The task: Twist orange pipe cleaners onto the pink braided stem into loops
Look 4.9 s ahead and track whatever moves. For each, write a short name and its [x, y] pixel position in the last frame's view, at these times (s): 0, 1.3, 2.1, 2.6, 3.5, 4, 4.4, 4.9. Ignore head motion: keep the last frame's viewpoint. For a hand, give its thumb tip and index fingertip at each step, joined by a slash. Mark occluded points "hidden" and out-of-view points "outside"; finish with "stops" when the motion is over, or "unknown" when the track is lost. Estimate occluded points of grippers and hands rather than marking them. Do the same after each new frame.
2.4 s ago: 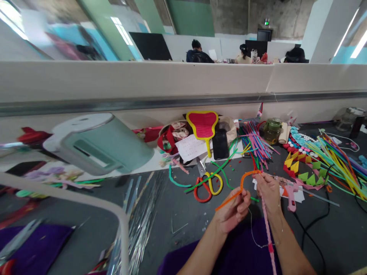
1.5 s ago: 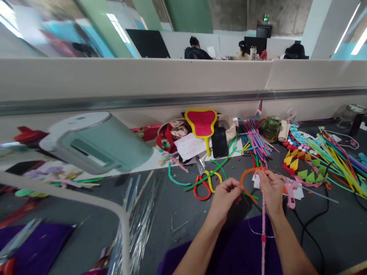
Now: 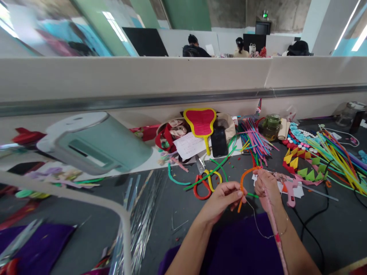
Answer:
pink braided stem: [274, 225] [268, 229] [264, 222] [264, 223] [268, 225] [265, 224] [270, 224] [274, 226]
left hand: [245, 193]/[245, 196] [244, 194]/[242, 197] [246, 190]/[241, 190] [244, 191]/[240, 191] [249, 192]/[245, 190] [249, 193]/[245, 189] [252, 193]/[247, 192] [249, 201]/[255, 193]

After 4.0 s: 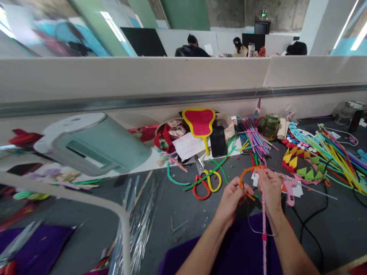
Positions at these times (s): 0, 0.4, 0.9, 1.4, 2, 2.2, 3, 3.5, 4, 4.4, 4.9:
orange pipe cleaner: [241, 177] [241, 179] [242, 180] [242, 177] [242, 177] [242, 179] [241, 181] [241, 180] [237, 183] [219, 171] [224, 178]
pink braided stem: [264, 223] [269, 224] [273, 225] [269, 223] [267, 224] [273, 224] [272, 224] [265, 224] [270, 222] [266, 184] [265, 165]
left hand: [248, 192]/[244, 189] [251, 193]/[246, 192] [248, 201]/[254, 193] [250, 191]/[247, 189] [249, 187]/[248, 186] [249, 194]/[251, 190] [246, 197]/[240, 203] [243, 192]/[241, 198] [241, 188]/[241, 196] [225, 177]/[229, 178] [236, 185]/[238, 183]
right hand: [260, 170]/[255, 173] [261, 169]/[256, 172] [261, 169]/[255, 173] [261, 168]/[256, 172] [262, 169]/[256, 171] [259, 170]/[254, 173] [259, 170]/[255, 174] [258, 171]/[254, 175] [254, 171]/[249, 175] [236, 186]/[235, 178] [247, 180]/[246, 180]

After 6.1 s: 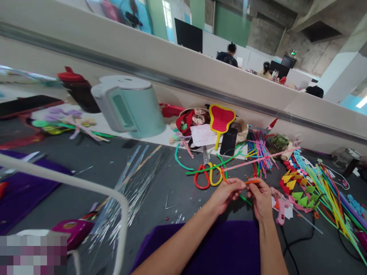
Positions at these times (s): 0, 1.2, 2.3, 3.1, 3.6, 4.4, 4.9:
orange pipe cleaner: [225, 180] [232, 189] [232, 189] [233, 183] [232, 189] [229, 182] [233, 189]
pink braided stem: [261, 159] [259, 168] [264, 173] [275, 167] [259, 169] [264, 170] [264, 176]
left hand: [245, 186]/[243, 187] [251, 190]/[249, 198] [247, 188]/[245, 194] [246, 194]/[241, 196] [251, 191]/[249, 198] [246, 190]/[242, 193] [244, 189]/[243, 195]
right hand: [250, 185]/[250, 182] [250, 184]/[251, 188] [250, 184]/[249, 187] [249, 191]/[251, 190] [252, 185]/[252, 187] [249, 189]/[251, 183] [248, 185]/[248, 188]

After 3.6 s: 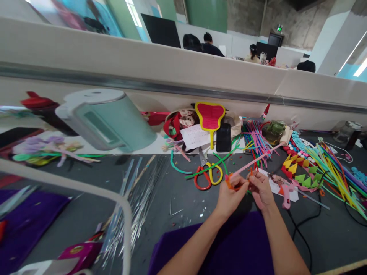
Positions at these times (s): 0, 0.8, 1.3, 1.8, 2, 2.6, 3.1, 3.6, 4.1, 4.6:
orange pipe cleaner: [230, 186] [226, 179] [232, 184] [228, 179] [228, 179] [238, 192] [228, 179] [227, 178] stops
pink braided stem: [255, 160] [261, 161] [262, 166] [271, 164] [270, 160] [265, 166] [264, 161] [268, 161] [261, 162] [268, 159]
left hand: [249, 184]/[249, 191] [245, 183]/[242, 187] [243, 183]/[243, 188] [242, 188]/[239, 189] [243, 188]/[241, 189] [249, 186]/[247, 194] [246, 184]/[242, 188] [244, 186]/[240, 188] stops
right hand: [250, 178]/[251, 179] [248, 182]/[249, 175] [247, 178]/[248, 180] [250, 185]/[250, 182] [251, 183]/[248, 181] [252, 175]/[254, 181] [252, 178]/[253, 173] [248, 182]/[250, 175] [248, 180]/[248, 178] [250, 184]/[250, 180]

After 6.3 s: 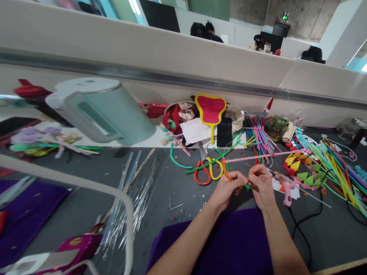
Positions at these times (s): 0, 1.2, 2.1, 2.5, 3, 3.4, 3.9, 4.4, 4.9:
pink braided stem: [264, 157] [264, 160] [277, 162] [276, 161] [265, 153] [260, 154] [267, 159] stops
right hand: [249, 177]/[254, 173] [246, 175]/[249, 177] [249, 184]/[250, 181] [252, 181]/[251, 180] [253, 172]/[252, 175] [253, 171]/[255, 173] [253, 176]/[252, 173] [249, 175]/[249, 173] [250, 175]/[249, 174]

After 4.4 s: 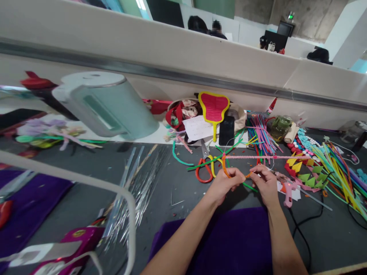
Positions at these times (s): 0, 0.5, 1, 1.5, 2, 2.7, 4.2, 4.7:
orange pipe cleaner: [227, 173] [226, 172] [234, 174] [235, 174] [232, 174] [239, 185] [228, 172] [228, 172]
pink braided stem: [267, 157] [268, 157] [288, 177] [288, 175] [277, 155] [269, 162] [269, 156] [270, 157]
left hand: [246, 179]/[242, 183] [244, 178]/[240, 181] [243, 189]/[236, 190] [244, 189]/[238, 190] [248, 184]/[245, 185] [251, 181]/[250, 189] [245, 180]/[241, 182] [245, 181]/[240, 184]
right hand: [251, 175]/[251, 172] [252, 174]/[251, 174] [253, 186]/[252, 186] [253, 187]/[251, 184] [255, 176]/[254, 178] [258, 171]/[259, 176] [254, 176]/[256, 172] [251, 177]/[253, 173]

